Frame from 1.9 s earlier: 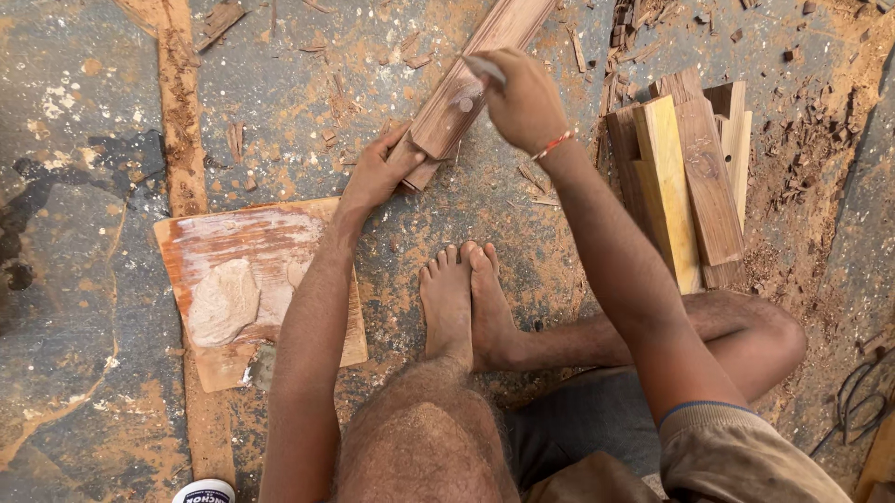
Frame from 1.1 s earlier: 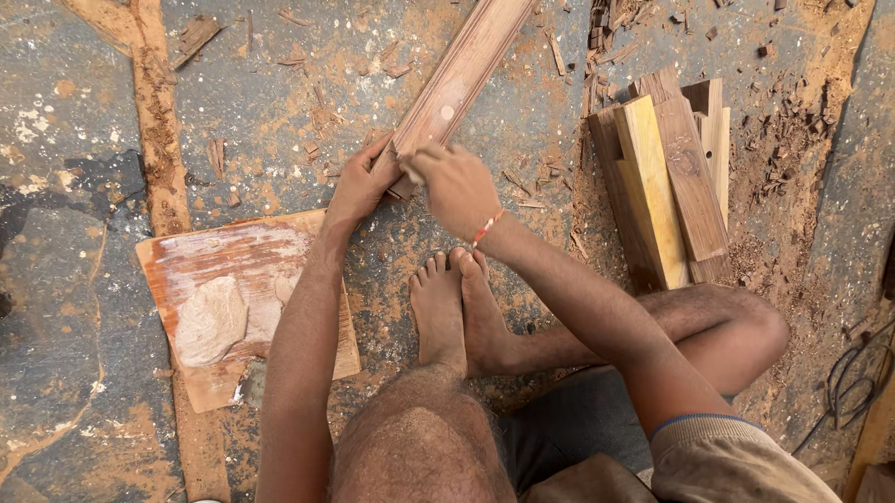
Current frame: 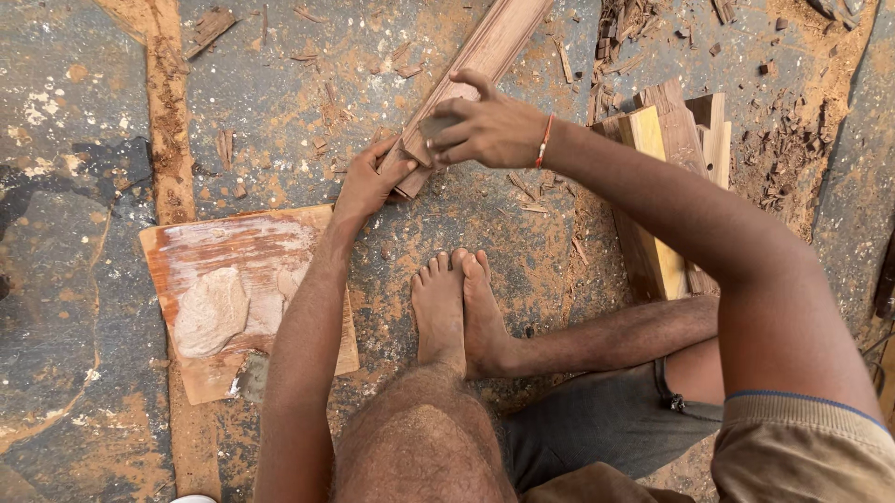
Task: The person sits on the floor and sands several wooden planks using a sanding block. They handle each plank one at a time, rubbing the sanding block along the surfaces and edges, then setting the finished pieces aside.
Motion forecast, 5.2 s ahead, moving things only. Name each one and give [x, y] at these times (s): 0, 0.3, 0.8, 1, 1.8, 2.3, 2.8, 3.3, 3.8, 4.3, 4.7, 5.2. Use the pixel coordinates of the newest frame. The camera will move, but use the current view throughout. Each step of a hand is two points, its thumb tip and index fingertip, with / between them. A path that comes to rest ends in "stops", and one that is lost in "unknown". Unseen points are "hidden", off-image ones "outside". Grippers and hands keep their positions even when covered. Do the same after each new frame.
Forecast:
dark brown wooden piece with three holes: [470, 75] [462, 74] [463, 77] [463, 72] [502, 77] [511, 99] [477, 96] [457, 81] [457, 82] [430, 86] [424, 85] [425, 74]
thin square metal scraper with putty on its edge: [434, 133] [480, 57] [468, 91] [422, 165] [576, 165] [567, 167] [577, 167] [563, 167] [563, 162] [531, 156] [439, 77] [437, 153]
left hand: [412, 165]/[399, 136] [409, 161]/[397, 135] [408, 161]/[398, 135] [407, 159]/[398, 136] [438, 161]/[411, 148] [449, 184]/[426, 162] [425, 180]/[437, 183] [370, 182]/[428, 191] [433, 193]/[394, 175] [417, 187]/[407, 190] [412, 186]/[404, 190] [411, 184]/[397, 185]
right hand: [460, 157]/[439, 168] [509, 86]/[480, 100] [473, 91]/[471, 94] [440, 169]/[430, 160] [574, 167]/[567, 163] [570, 169]/[565, 157] [586, 166]/[581, 151] [571, 169]/[565, 154] [571, 165]/[562, 148] [535, 158]/[532, 135] [458, 94]/[431, 83] [447, 154]/[424, 130]

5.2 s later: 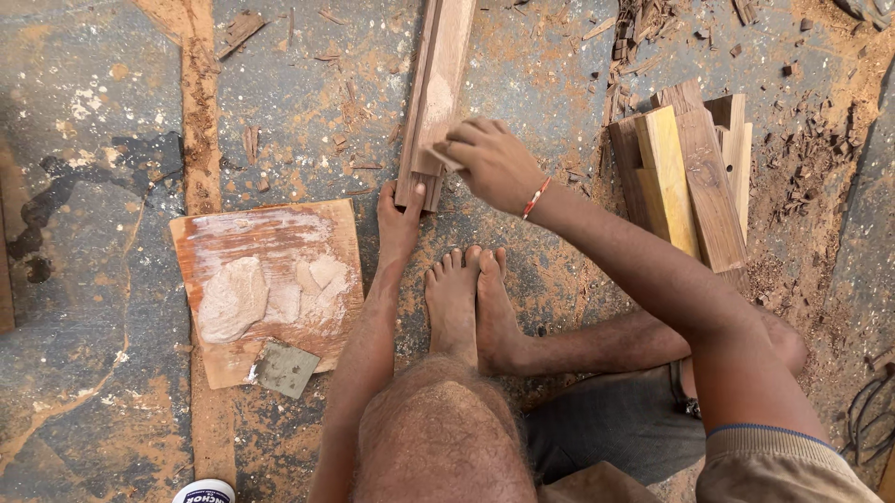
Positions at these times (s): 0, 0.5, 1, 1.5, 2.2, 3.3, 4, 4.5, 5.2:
dark brown wooden piece with three holes: [439, 81] [434, 77] [432, 74] [439, 82] [453, 87] [467, 91] [472, 90] [476, 86] [421, 66]
thin square metal scraper with putty on its edge: [446, 156] [422, 149] [447, 108] [445, 125] [494, 103] [500, 81] [503, 95] [539, 203] [567, 220]
left hand: [420, 186]/[407, 187] [420, 187]/[406, 190] [420, 187]/[406, 187] [423, 187]/[406, 190] [444, 198]/[419, 199] [450, 200]/[428, 201] [449, 200]/[429, 198] [446, 196]/[426, 195] [404, 189]/[437, 199]
right hand: [456, 159]/[434, 134] [433, 147]/[413, 131] [456, 134]/[436, 123] [460, 122]/[439, 109] [513, 119]/[492, 105] [513, 98]/[495, 85] [518, 110]/[499, 97] [535, 207]/[523, 191] [561, 223]/[556, 207]

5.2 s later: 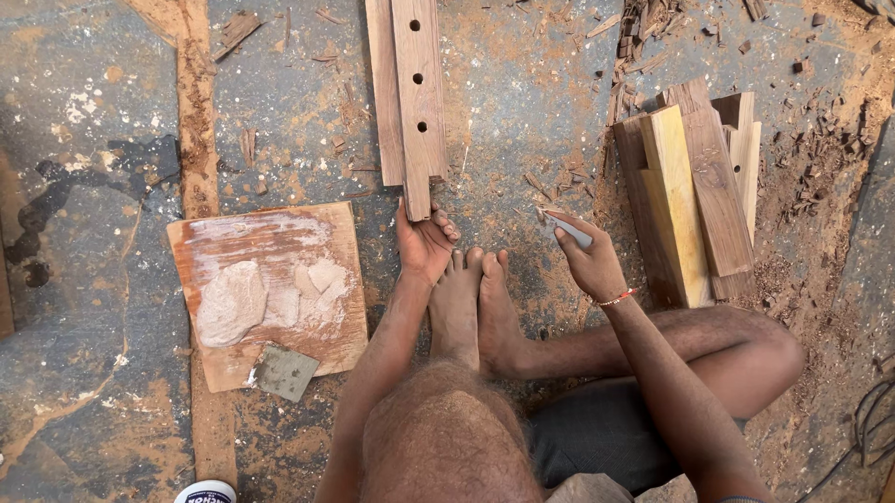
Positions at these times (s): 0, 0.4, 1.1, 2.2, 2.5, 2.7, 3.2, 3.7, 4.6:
thin square metal scraper with putty on its edge: [564, 228] [551, 225] [544, 225] [611, 269] [611, 266] [609, 272] [608, 267] [602, 270] [579, 264]
left hand: [402, 200]/[434, 209] [397, 201]/[440, 209] [444, 215]/[416, 230] [412, 163]/[411, 137] [406, 156]/[418, 135] [406, 152]/[417, 125] [452, 204]/[436, 176] [444, 175]/[418, 154] [409, 174]/[402, 170]
right hand: [557, 231]/[552, 215] [545, 226]/[539, 209] [540, 225]/[535, 211] [611, 271]/[604, 248] [610, 269]/[604, 248] [607, 272]/[600, 250] [607, 271]/[601, 249] [605, 269]/[599, 248] [587, 261]/[577, 238]

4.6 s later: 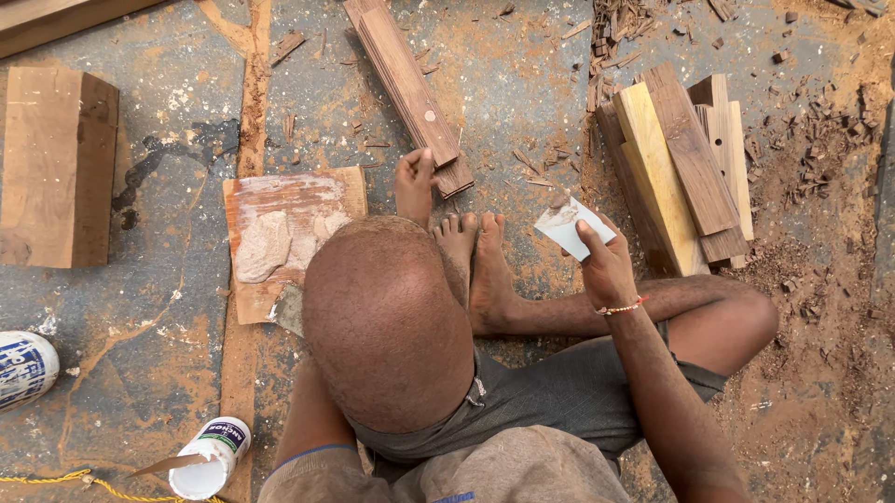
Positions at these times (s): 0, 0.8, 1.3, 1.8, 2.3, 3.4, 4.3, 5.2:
dark brown wooden piece with three holes: [406, 87] [408, 89] [650, 96] [724, 110] [744, 108] stops
thin square metal scraper with putty on its edge: [573, 226] [311, 206] [299, 217] [308, 221] [344, 188] outside [522, 75] [575, 134]
pale wooden beam with notched ends: hidden hidden hidden hidden hidden hidden [280, 18] [461, 69]
left hand: [429, 161]/[425, 162] [334, 223]/[335, 227] [317, 237]/[316, 241] [321, 250]/[319, 256] [363, 209]/[361, 216] outside [432, 45]/[425, 25] [429, 96]/[429, 41]
right hand: [578, 220]/[571, 205] [390, 94]/[432, 32] [625, 91]/[658, 45] [709, 119]/[740, 93] [663, 68]/[676, 40] outside [554, 75]/[542, 80] [608, 136]/[599, 134]

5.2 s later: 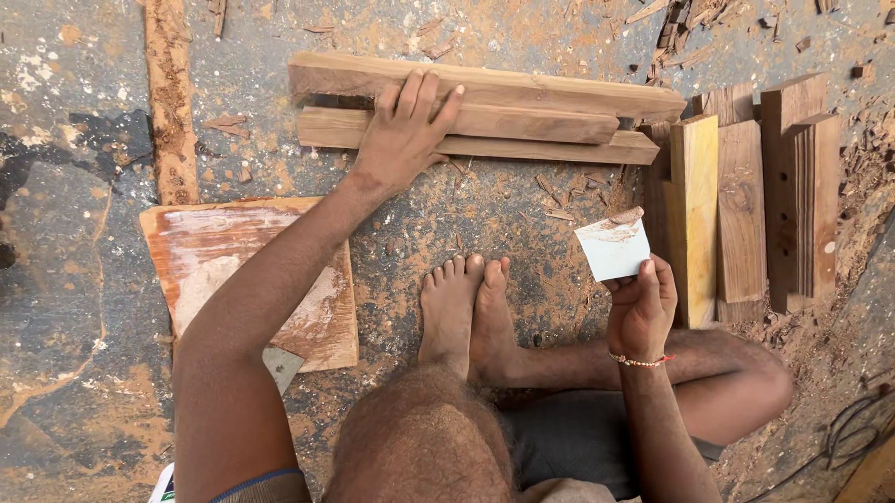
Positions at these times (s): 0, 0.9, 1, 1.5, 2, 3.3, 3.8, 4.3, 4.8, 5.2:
thin square metal scraper with putty on its edge: [614, 246] [633, 243] [631, 247] [494, 217] [194, 322] [313, 285] [618, 250] [559, 188] [595, 191] [592, 209]
pale wooden beam with notched ends: [482, 112] [519, 18] [515, 51] [475, 126] [475, 126] [475, 126] [475, 126] [499, 133] [506, 130] [511, 136]
left hand: [441, 149]/[450, 91] [490, 64]/outside [486, 89]/[485, 12] [399, 123]/[377, 72] unknown
right hand: [653, 265]/[641, 256] [675, 270]/[659, 258] [675, 264]/[659, 253] [495, 223]/[500, 210] [231, 333]/[191, 335] [328, 291]/[306, 278] [611, 254]/[607, 226] [548, 203]/[549, 172] [579, 203]/[586, 173] [588, 212]/[593, 189]

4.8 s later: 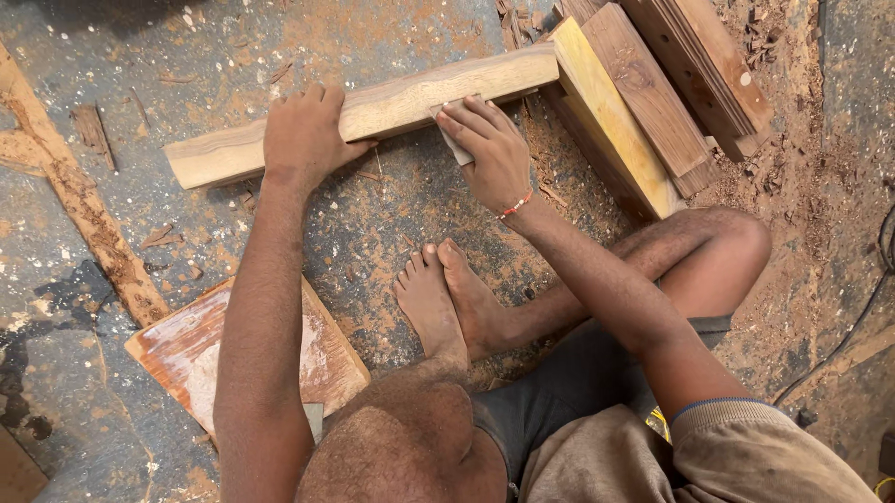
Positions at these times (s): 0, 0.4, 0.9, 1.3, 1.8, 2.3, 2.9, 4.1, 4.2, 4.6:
thin square metal scraper with putty on its edge: [457, 130] [475, 146] [515, 111] [440, 107] [526, 105] [470, 150] [423, 133] [194, 357] [203, 350] [270, 374]
pale wooden beam with notched ends: [366, 115] [372, 117] [373, 111] [374, 114] [375, 112] [350, 123] [346, 121] [304, 89] stops
left hand: [374, 150]/[332, 106] [373, 151]/[332, 100] [373, 150]/[334, 107] [376, 150]/[333, 105] [383, 148]/[336, 101] [137, 125]/[133, 134] [151, 136]/[172, 177] unknown
right hand: [453, 147]/[438, 118] [475, 150]/[464, 128] [514, 126]/[501, 98] [437, 126]/[440, 113] [520, 96]/[509, 91] [470, 145]/[457, 131] [417, 133]/[404, 106] [214, 356]/[192, 359] [223, 353]/[213, 347] [289, 384]/[279, 376]

